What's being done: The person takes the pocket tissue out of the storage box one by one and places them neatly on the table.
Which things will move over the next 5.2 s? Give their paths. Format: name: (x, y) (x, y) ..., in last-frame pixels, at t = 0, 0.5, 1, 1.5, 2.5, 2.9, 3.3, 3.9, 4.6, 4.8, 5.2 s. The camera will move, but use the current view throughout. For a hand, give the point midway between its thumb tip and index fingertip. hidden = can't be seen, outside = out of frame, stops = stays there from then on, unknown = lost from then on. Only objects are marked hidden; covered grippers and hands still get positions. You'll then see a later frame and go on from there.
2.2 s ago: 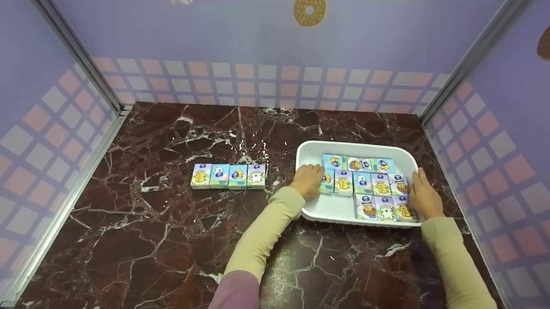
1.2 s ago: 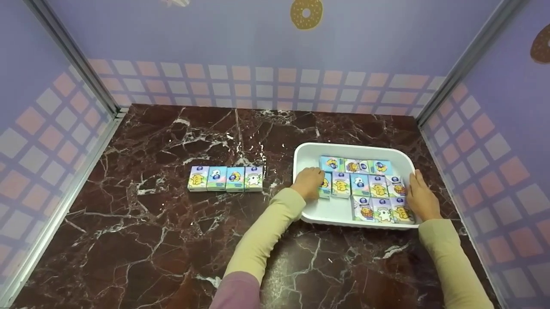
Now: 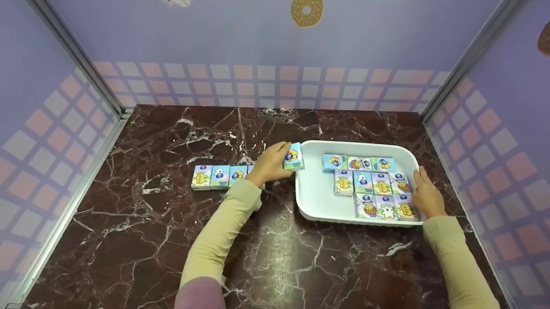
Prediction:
blue tissue pack with yellow character: (292, 157) (275, 167) (275, 176) stops
left hand: (287, 153) (272, 162) (270, 172) (269, 172) (284, 163) (308, 166) (330, 183) (349, 197) (356, 205) stops

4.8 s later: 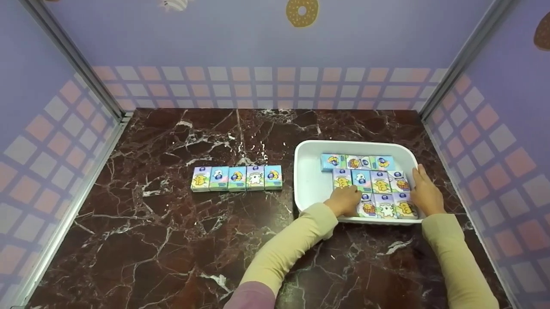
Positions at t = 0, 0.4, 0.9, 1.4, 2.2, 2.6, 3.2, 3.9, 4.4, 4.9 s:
purple tissue pack with cupcake: (365, 205) (366, 206) (366, 206) (363, 206) (351, 188) (317, 174) (279, 185) (273, 202) stops
left hand: (356, 204) (355, 203) (353, 202) (353, 203) (338, 188) (307, 176) (270, 186) (263, 201) (263, 199) (268, 201)

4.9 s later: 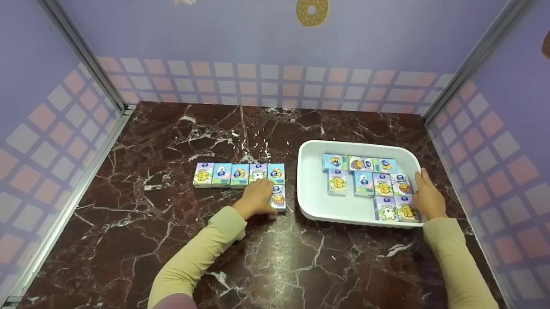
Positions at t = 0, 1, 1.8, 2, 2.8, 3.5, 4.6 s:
left hand: (270, 199) (302, 175) (324, 173) (327, 176) (338, 182) (334, 184) (331, 185)

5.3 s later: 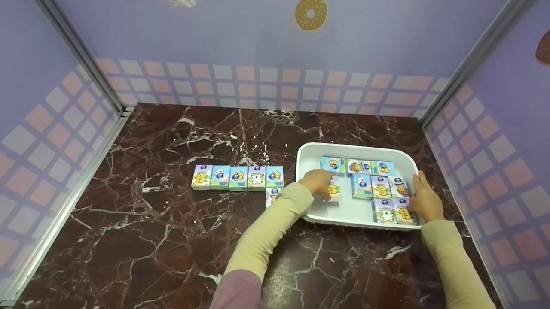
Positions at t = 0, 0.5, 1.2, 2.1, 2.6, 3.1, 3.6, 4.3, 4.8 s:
purple tissue pack with yellow character: (332, 189) (321, 182) (303, 178) (264, 192) (256, 200) stops
left hand: (323, 189) (312, 183) (295, 179) (260, 187) (253, 194) (251, 195) (254, 196) (287, 187) (307, 187)

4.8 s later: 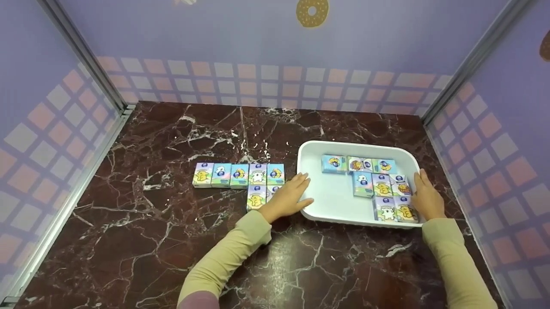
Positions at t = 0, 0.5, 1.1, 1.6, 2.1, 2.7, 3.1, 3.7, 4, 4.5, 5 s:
blue and pink tissue pack: (363, 184) (363, 184) (363, 184) (363, 184) (355, 183) (333, 184) stops
purple tissue pack with yellow character: (382, 185) (382, 185) (382, 185) (382, 185) (373, 184) (352, 184) stops
purple tissue pack with cupcake: (400, 185) (400, 185) (400, 185) (398, 184) (390, 185) (369, 184) stops
purple tissue pack with white character: (385, 209) (385, 209) (385, 209) (385, 209) (375, 209) (352, 207) stops
purple tissue pack with yellow character: (405, 209) (405, 209) (405, 209) (405, 210) (396, 211) (372, 209) stops
blue tissue pack with yellow character: (333, 162) (333, 162) (333, 162) (333, 162) (333, 163) (314, 165) stops
right hand: (413, 179) (413, 180) (399, 173) (391, 184) (384, 184) (365, 185) (365, 187) (396, 184) (403, 185) (410, 185) (411, 185)

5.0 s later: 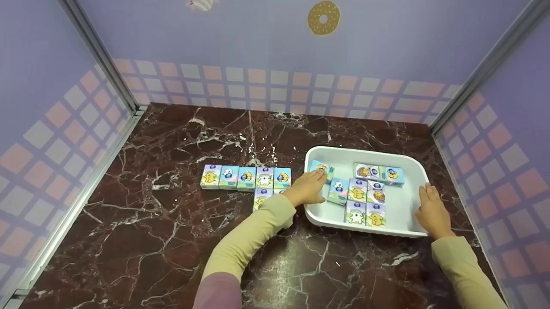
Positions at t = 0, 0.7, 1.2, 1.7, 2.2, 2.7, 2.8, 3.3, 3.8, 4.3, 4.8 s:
blue and pink tissue pack: (339, 191) (339, 190) (340, 192) (339, 193) (340, 193) (332, 190) (329, 188) (298, 186) (267, 189) (246, 194) (243, 199)
left hand: (322, 183) (331, 186) (332, 187) (332, 191) (334, 189) (327, 186) (324, 185) (295, 184) (265, 187) (244, 191) (240, 195)

